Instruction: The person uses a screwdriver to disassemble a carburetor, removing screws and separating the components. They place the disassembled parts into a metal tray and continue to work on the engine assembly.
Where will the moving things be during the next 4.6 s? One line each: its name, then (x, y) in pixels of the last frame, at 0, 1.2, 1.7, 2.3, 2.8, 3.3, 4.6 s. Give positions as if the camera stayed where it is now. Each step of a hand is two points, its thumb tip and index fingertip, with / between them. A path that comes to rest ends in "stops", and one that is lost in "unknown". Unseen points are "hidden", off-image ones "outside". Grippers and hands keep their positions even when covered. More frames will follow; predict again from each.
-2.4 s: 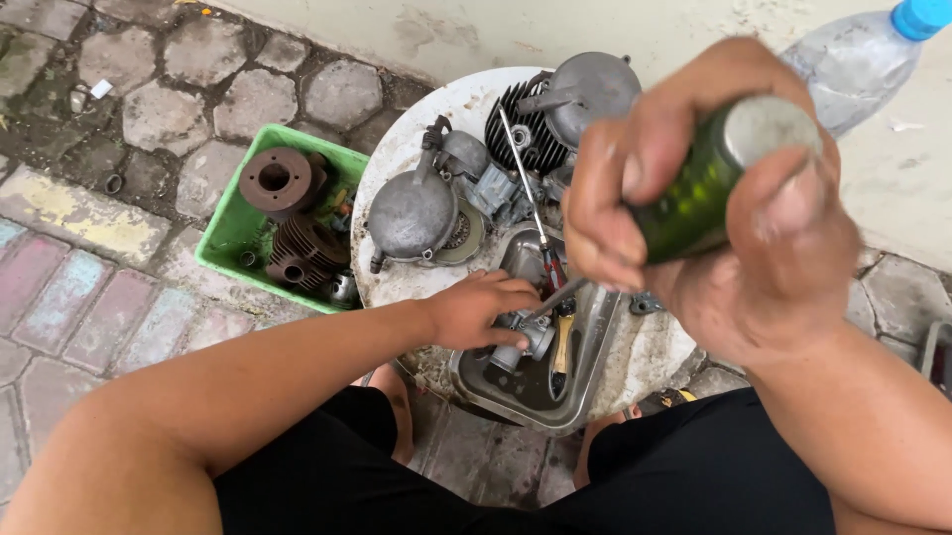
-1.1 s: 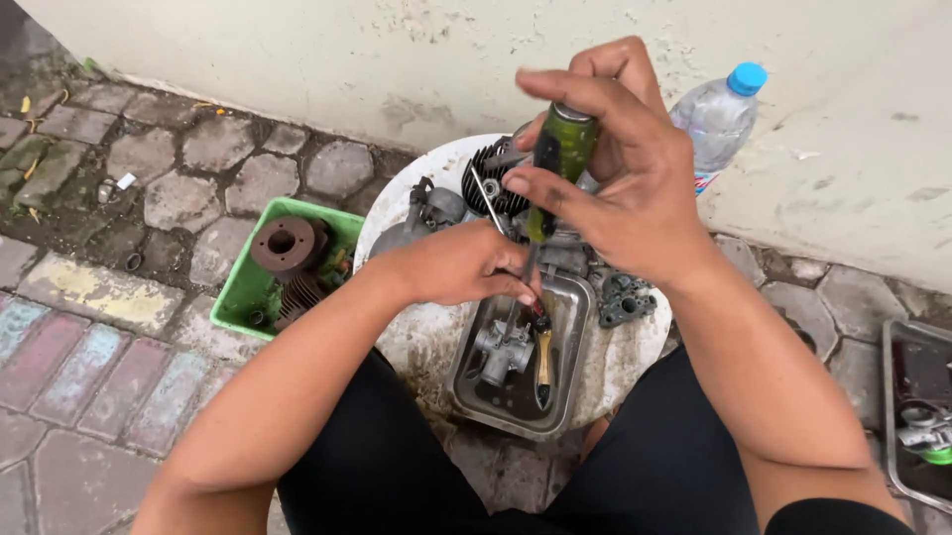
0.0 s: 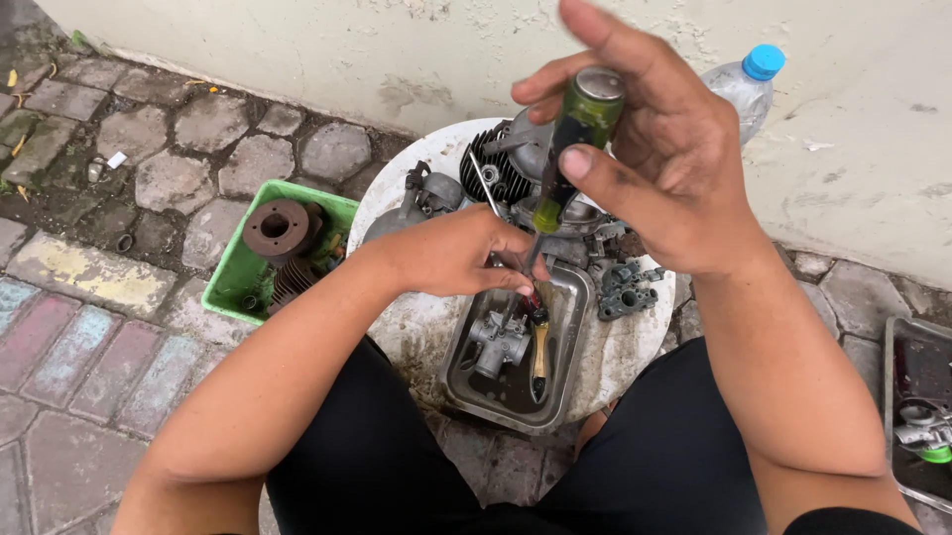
long green-handled screwdriver: (562, 178) (554, 193) (542, 189) (550, 188) stops
right hand: (566, 151)/(575, 23) (545, 169)/(556, 70) (542, 152)/(578, 60) (535, 150)/(598, 61) (561, 140)/(604, 54) (550, 144)/(590, 66) (550, 152)/(583, 62)

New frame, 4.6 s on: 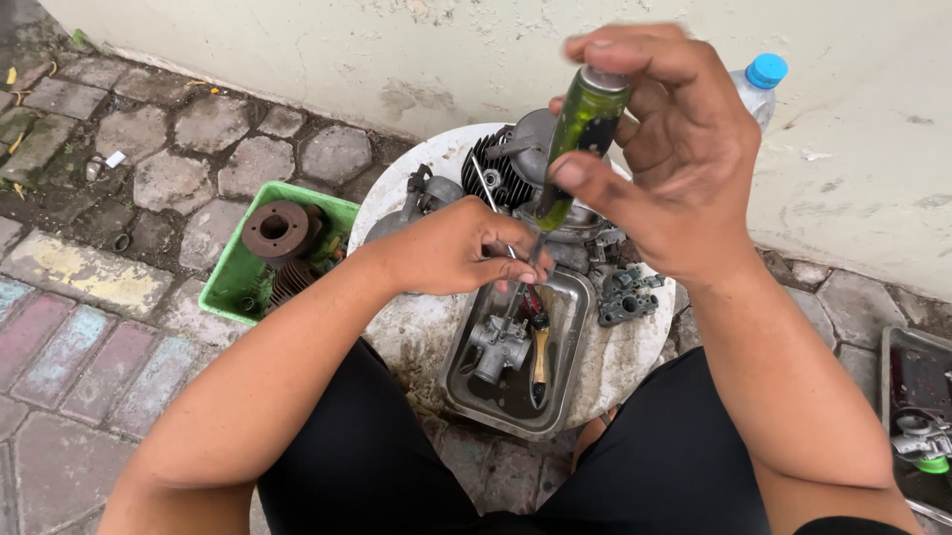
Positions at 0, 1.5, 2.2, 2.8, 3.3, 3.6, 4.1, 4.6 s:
long green-handled screwdriver: (561, 186) (557, 178) (558, 180) (554, 180) (682, 199) (772, 172) (735, 190) (627, 213)
small silver carburetor: (500, 348) (500, 348) (500, 348) (504, 351) (507, 353) (525, 336) (493, 301) (517, 253)
left hand: (535, 279)/(541, 278) (535, 271)/(553, 255) (535, 268)/(544, 262) (487, 403)/(508, 303) (489, 393)/(505, 330) (511, 380)/(526, 298) (493, 340)/(490, 259) (515, 297)/(512, 212)
right hand: (564, 155)/(599, 65) (564, 136)/(600, 40) (563, 137)/(601, 43) (546, 187)/(582, 80) (703, 178)/(739, 128) (818, 136)/(852, 103) (768, 159)/(797, 133) (604, 170)/(609, 162)

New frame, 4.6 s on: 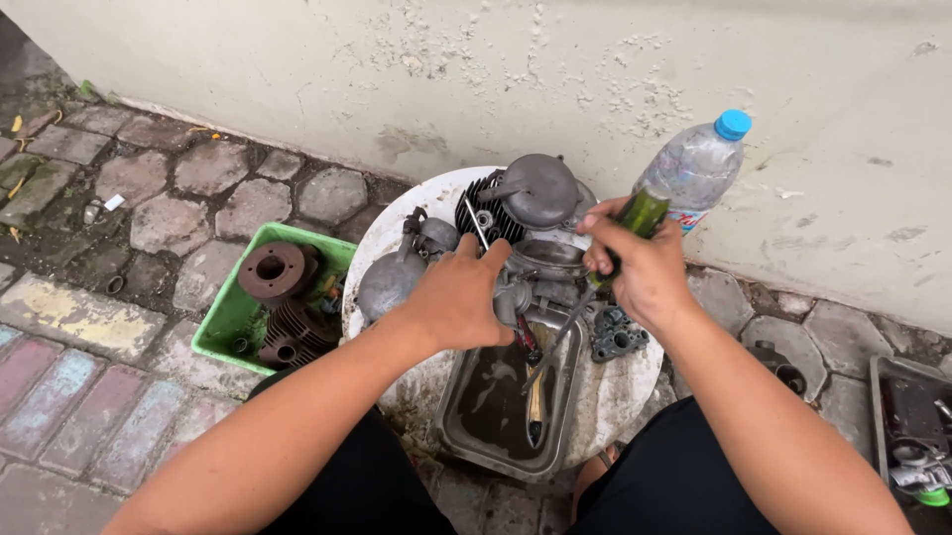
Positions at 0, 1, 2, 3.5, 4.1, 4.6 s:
long green-handled screwdriver: (613, 260) (598, 251) (600, 257) (581, 302) (521, 323) (569, 329)
small silver carburetor: (510, 299) (540, 252) (536, 251) (479, 309) (462, 323) (460, 323)
left hand: (509, 340)/(505, 259) (530, 279)/(528, 201) (521, 270)/(528, 199) (469, 348)/(479, 273) (437, 364)/(468, 287) (435, 363)/(467, 283)
right hand: (589, 220)/(593, 213) (561, 221)/(566, 222) (561, 227)/(566, 229) (542, 319)/(532, 308) (517, 346)/(510, 318) (508, 325)/(499, 302)

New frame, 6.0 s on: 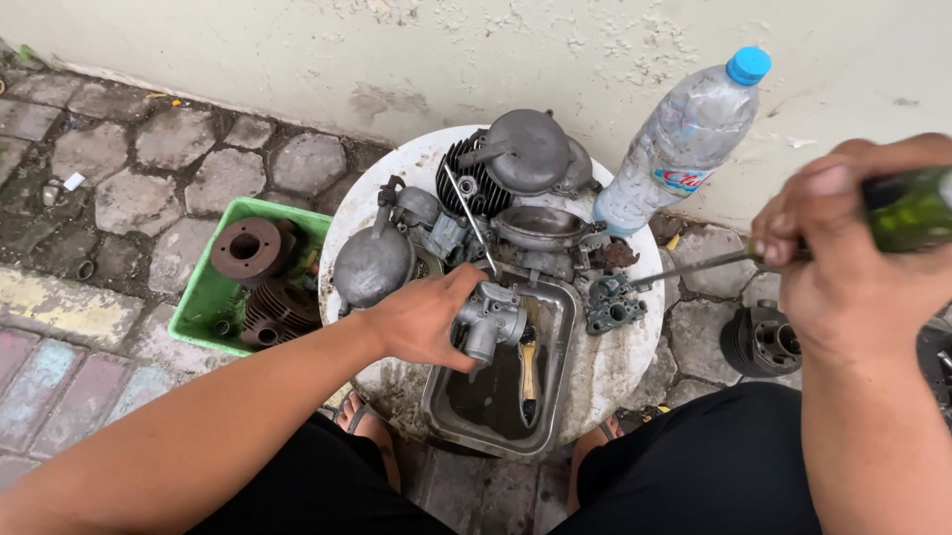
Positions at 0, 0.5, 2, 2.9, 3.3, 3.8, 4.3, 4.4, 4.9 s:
long green-handled screwdriver: (781, 245) (730, 262) (650, 252) (638, 249) (636, 249) stops
small silver carburetor: (491, 320) (492, 357) (480, 363) stops
left hand: (473, 370)/(480, 285) (479, 399)/(485, 325) (452, 404)/(485, 334) stops
right hand: (808, 159)/(828, 180) (819, 161)/(801, 193) (673, 191)/(685, 210) (670, 187)/(680, 206) (669, 186)/(677, 207) (666, 188)/(675, 205) (669, 197)/(665, 209) stops

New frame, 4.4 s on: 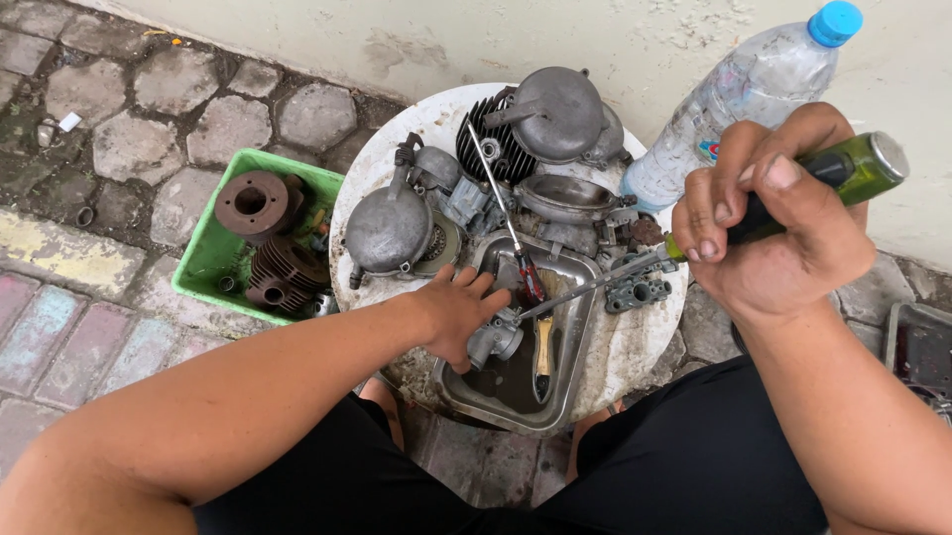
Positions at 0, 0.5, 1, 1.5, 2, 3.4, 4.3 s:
right hand: (766, 171)/(754, 184) (764, 171)/(757, 186) (798, 167)/(786, 142) (879, 142)/(804, 162) (861, 132)/(821, 122) (855, 113)/(822, 145) (861, 111)/(821, 142)

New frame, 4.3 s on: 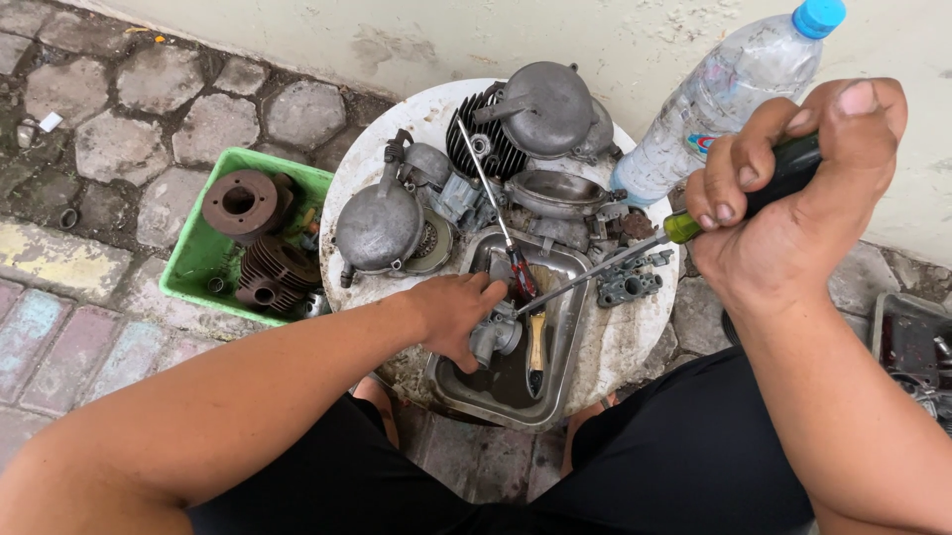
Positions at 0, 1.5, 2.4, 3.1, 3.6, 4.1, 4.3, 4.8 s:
long green-handled screwdriver: (692, 221) (696, 200) (699, 199) (715, 221) (728, 208) (717, 211) (717, 212) (705, 220)
right hand: (846, 100)/(807, 133) (870, 122)/(803, 94) (885, 116)/(817, 80) (819, 110)/(796, 120) (898, 71)/(857, 107) (893, 76)/(851, 108) (893, 75)/(848, 110) (813, 119)/(795, 144)

